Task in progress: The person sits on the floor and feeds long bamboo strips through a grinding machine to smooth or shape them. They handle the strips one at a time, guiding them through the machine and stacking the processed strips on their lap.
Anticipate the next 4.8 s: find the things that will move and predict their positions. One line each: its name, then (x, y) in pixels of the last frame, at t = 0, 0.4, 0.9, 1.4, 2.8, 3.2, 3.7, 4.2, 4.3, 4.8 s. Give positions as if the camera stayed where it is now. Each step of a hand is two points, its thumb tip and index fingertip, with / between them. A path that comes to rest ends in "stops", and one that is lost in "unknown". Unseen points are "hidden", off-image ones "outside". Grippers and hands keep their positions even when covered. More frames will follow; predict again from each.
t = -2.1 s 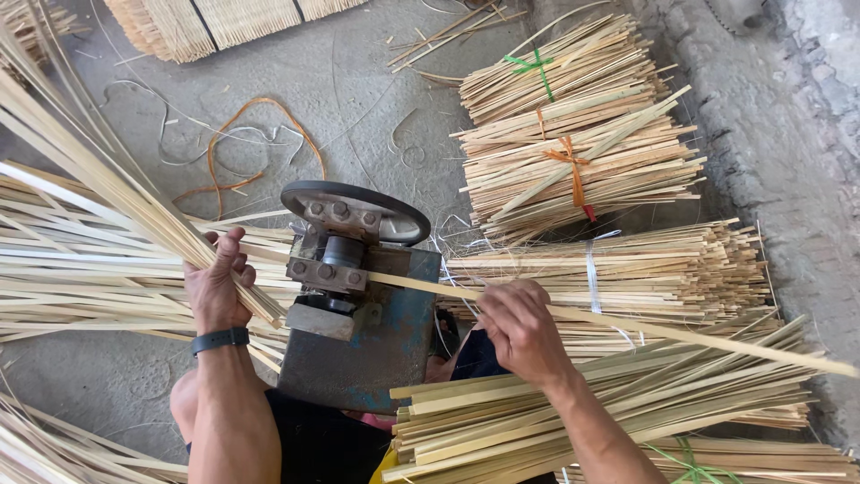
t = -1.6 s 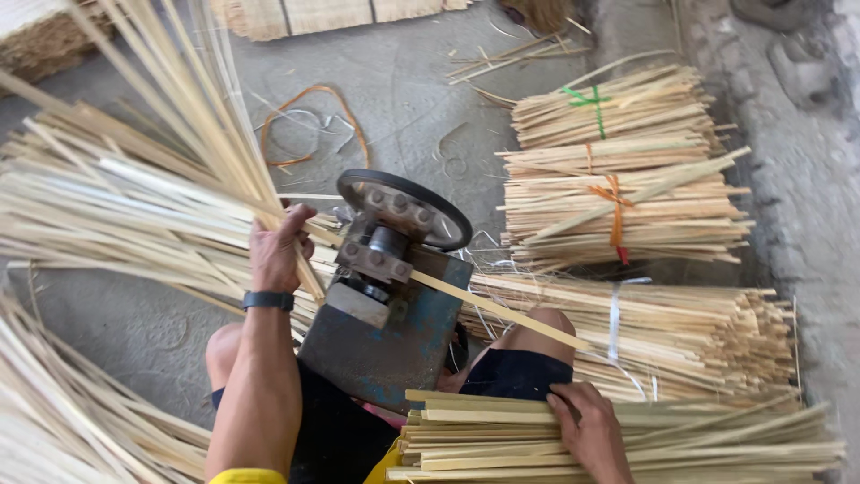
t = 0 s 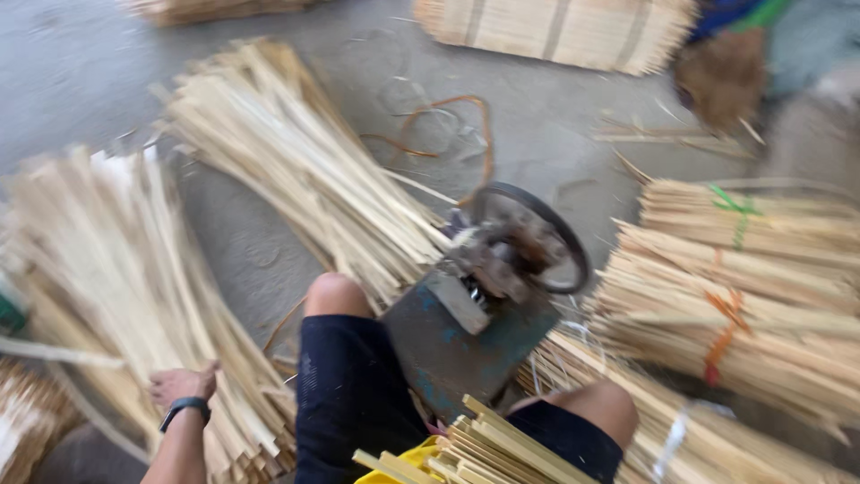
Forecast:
bundle of greenish bamboo strips: (490, 454) outside outside outside outside outside outside outside outside outside
single bamboo strip: hidden hidden hidden hidden hidden hidden hidden hidden (681, 463) outside
left hand: (216, 351)/(150, 372) (548, 445)/(552, 354) (499, 451)/(523, 412) (646, 471)/(732, 449) (560, 434)/(580, 370) (516, 469)/(533, 375) (586, 418)/(596, 349) (571, 374)/(580, 361) (555, 347)/(559, 342) (491, 212)/(477, 198)
right hand: (625, 447)/(631, 450) outside outside outside (627, 480)/(632, 462) outside (655, 478)/(656, 468) outside/(696, 482) outside/(712, 482) (686, 459)/(700, 444)

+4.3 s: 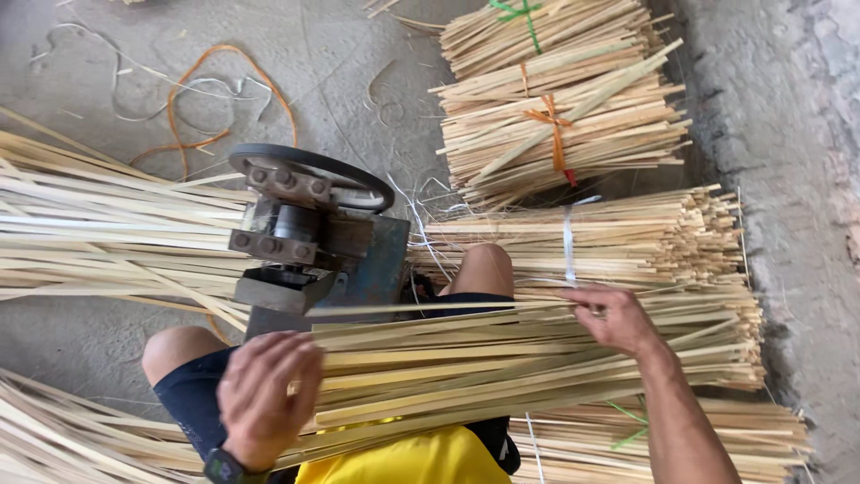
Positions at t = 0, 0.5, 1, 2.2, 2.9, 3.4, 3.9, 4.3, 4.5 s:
bunch of pale bamboo strips: hidden hidden hidden (94, 149) (96, 161) (118, 156) (141, 148) (105, 168) (65, 184)
single bamboo strip: (537, 304) (590, 308) (368, 255) hidden hidden hidden hidden hidden hidden
single bamboo strip: hidden hidden hidden hidden (605, 305) (520, 280) (252, 217) hidden hidden
single bamboo strip: hidden hidden hidden hidden hidden hidden (586, 323) (585, 302) (574, 298)
left hand: (312, 347)/(307, 344) (211, 240)/(197, 233) (203, 208)/(210, 201) (181, 199)/(195, 206) (160, 196)/(172, 197) (168, 190)/(191, 198) (195, 193)/(211, 196) (147, 194)/(167, 194) (113, 203)/(143, 200)
right hand: (570, 311)/(564, 300) (527, 308)/(529, 288) (467, 330)/(467, 325) (455, 328)/(453, 321) (511, 294)/(491, 282) (436, 317)/(425, 303) (477, 310)/(473, 297) (460, 283)/(454, 270) (450, 280)/(442, 266)

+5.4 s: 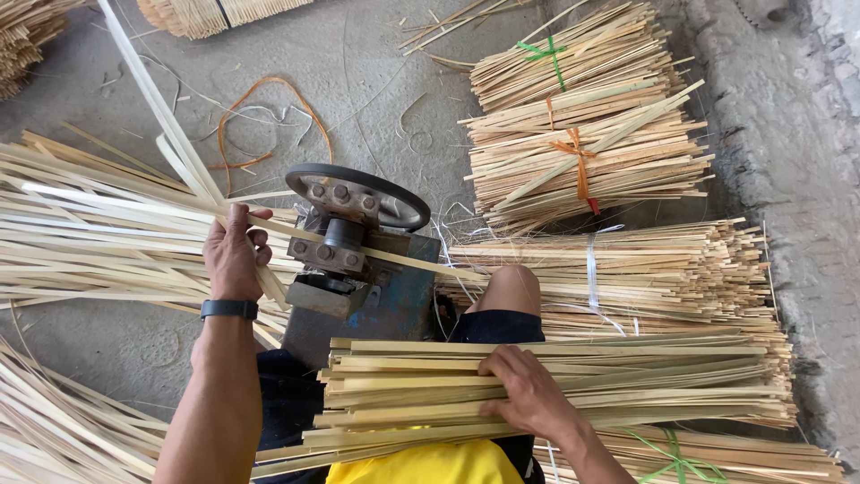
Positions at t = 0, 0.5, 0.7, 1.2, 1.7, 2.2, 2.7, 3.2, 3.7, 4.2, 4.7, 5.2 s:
bunch of pale bamboo strips: (185, 155) (171, 170) (154, 172) (136, 179) (175, 167) (190, 159) (94, 176) (139, 174) (162, 161) (113, 171) (168, 158) (154, 159)
single bamboo strip: hidden (594, 358) (584, 356) (620, 334) (528, 290) (279, 229) hidden hidden hidden hidden hidden hidden
single bamboo strip: hidden hidden hidden hidden hidden (620, 324) (599, 322) (425, 268) (170, 202) hidden hidden hidden
single bamboo strip: hidden hidden hidden hidden hidden hidden hidden hidden (631, 316) (560, 289) (279, 231) hidden
single bamboo strip: hidden hidden hidden hidden hidden hidden hidden hidden hidden hidden (562, 352) (582, 335)
left hand: (234, 203)/(248, 213) (221, 208)/(229, 215) (209, 212)/(222, 212) (188, 212)/(207, 213) (241, 202)/(247, 210) (243, 203)/(254, 216) (153, 207)/(173, 209) (212, 203)/(211, 210) (224, 202)/(234, 213) (165, 209)/(193, 216) (226, 202)/(235, 213) (208, 203)/(218, 211)
right hand: (482, 411)/(488, 379) (519, 348)/(512, 336) (522, 352)/(505, 337) (517, 316)/(513, 304) (459, 325)/(459, 312) (517, 311)/(515, 307) (469, 291)/(470, 284) (473, 343)/(473, 335) (523, 301)/(517, 292) (450, 320)/(443, 308) (481, 353)/(481, 349) (499, 336)/(497, 326)

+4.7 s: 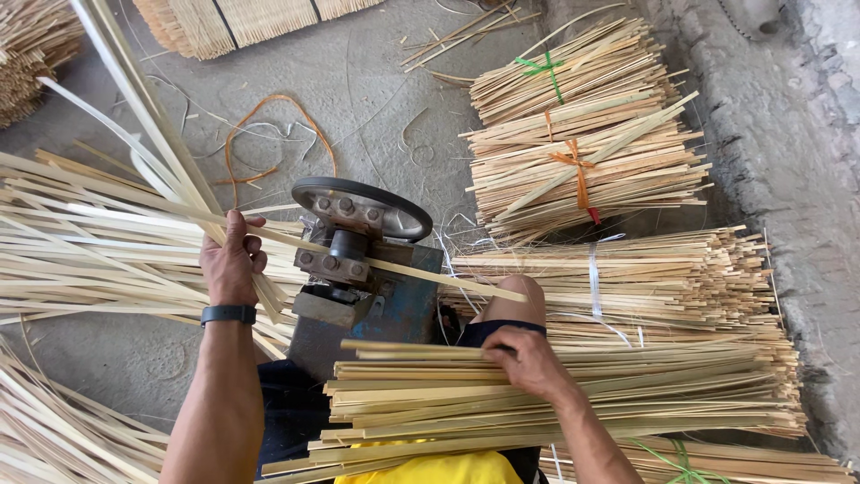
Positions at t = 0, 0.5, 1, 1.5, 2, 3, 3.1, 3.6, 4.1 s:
bunch of pale bamboo strips: (175, 168) (161, 169) (151, 170) (193, 169) (179, 170) (158, 171) (172, 171) (176, 169) (99, 204)
single bamboo strip: (564, 356) (583, 339) (607, 326) (396, 267) (159, 204) hidden hidden hidden hidden
single bamboo strip: hidden hidden hidden hidden (563, 350) (567, 300) (500, 292) (275, 238) hidden
single bamboo strip: hidden hidden hidden hidden hidden (559, 349) (559, 350) (617, 320) (605, 323)
left hand: (231, 210)/(239, 221) (214, 211)/(223, 220) (199, 221)/(220, 224) (245, 208)/(253, 219) (233, 210)/(241, 219) (236, 215)/(236, 222) (239, 214)/(244, 223) (236, 214)/(247, 223) (169, 227)/(180, 236)
right hand: (483, 358)/(483, 354) (501, 341)/(499, 330) (468, 306)/(465, 303) (499, 357)/(501, 354) (506, 354)/(506, 350) (471, 339)/(472, 328) (480, 348)/(482, 336) (548, 317)/(546, 303) (510, 310)/(510, 297)

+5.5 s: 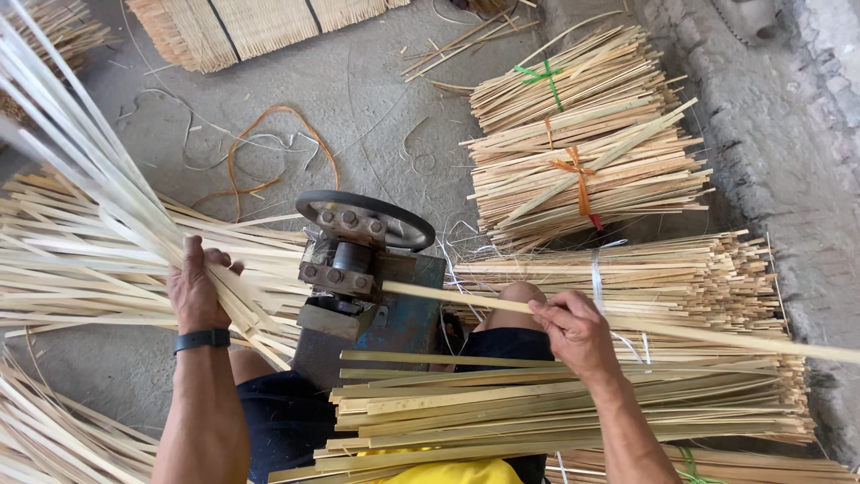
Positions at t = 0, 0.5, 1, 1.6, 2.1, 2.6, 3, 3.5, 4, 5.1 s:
bunch of pale bamboo strips: (128, 202) (172, 182) (186, 184) (129, 198) (166, 183) (157, 184) (119, 213) (165, 194) (136, 201) (50, 471)
single bamboo strip: (625, 324) (587, 326) (284, 253) hidden hidden hidden hidden hidden hidden hidden
single bamboo strip: hidden hidden (605, 328) (609, 338) (383, 273) hidden hidden hidden hidden hidden
single bamboo strip: hidden hidden hidden hidden (584, 354) (620, 340) (420, 280) (264, 257) hidden hidden
single bamboo strip: hidden hidden hidden hidden hidden hidden hidden (565, 369) (578, 341) (601, 335)
left hand: (195, 239)/(200, 247) (246, 237)/(239, 237) (254, 231)/(247, 227) (189, 231)/(197, 240) (242, 231)/(237, 234) (221, 228)/(225, 234) (203, 240)/(194, 241) (245, 238)/(238, 229) (195, 234)/(198, 233) (118, 448)/(89, 467)
right hand: (533, 318)/(528, 308) (476, 354)/(476, 341) (543, 334)/(538, 326) (483, 326)/(482, 315) (513, 365)/(511, 358) (515, 319)/(516, 311) (475, 349)/(477, 334) (500, 378)/(504, 372) (511, 354)/(509, 342) (505, 324)/(512, 312)

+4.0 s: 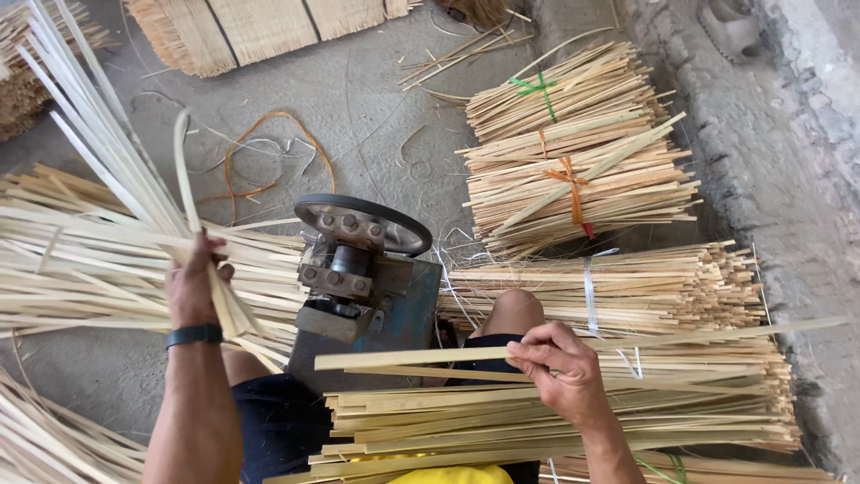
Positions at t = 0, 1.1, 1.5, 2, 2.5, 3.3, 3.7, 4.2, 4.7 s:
bunch of pale bamboo strips: (141, 202) (42, 474) hidden hidden hidden hidden hidden hidden hidden
bunch of pale bamboo strips: hidden hidden hidden hidden hidden (168, 196) (119, 201) (123, 212) (181, 203)
single bamboo strip: (578, 348) (599, 342) (551, 339) (243, 264) (60, 244) hidden hidden hidden hidden
single bamboo strip: hidden (533, 387) (531, 389) (574, 353) (594, 345) (273, 274) hidden hidden hidden
single bamboo strip: hidden hidden hidden hidden hidden (572, 364) (604, 342) (587, 358) (375, 298)
left hand: (199, 236)/(201, 235) (112, 452)/(81, 470) (228, 276)/(212, 264) (227, 252)/(234, 244) (156, 253)/(162, 245) (218, 247)/(228, 252) (176, 248)/(188, 247) (158, 262)/(189, 260) (223, 246)/(236, 254)
right hand: (512, 360)/(509, 348) (505, 331)/(511, 319) (465, 378)/(466, 361) (520, 358)/(511, 351) (503, 336)/(492, 325) (510, 364)/(505, 360) (529, 333)/(533, 330) (484, 333)/(481, 327) (496, 401)/(498, 397)

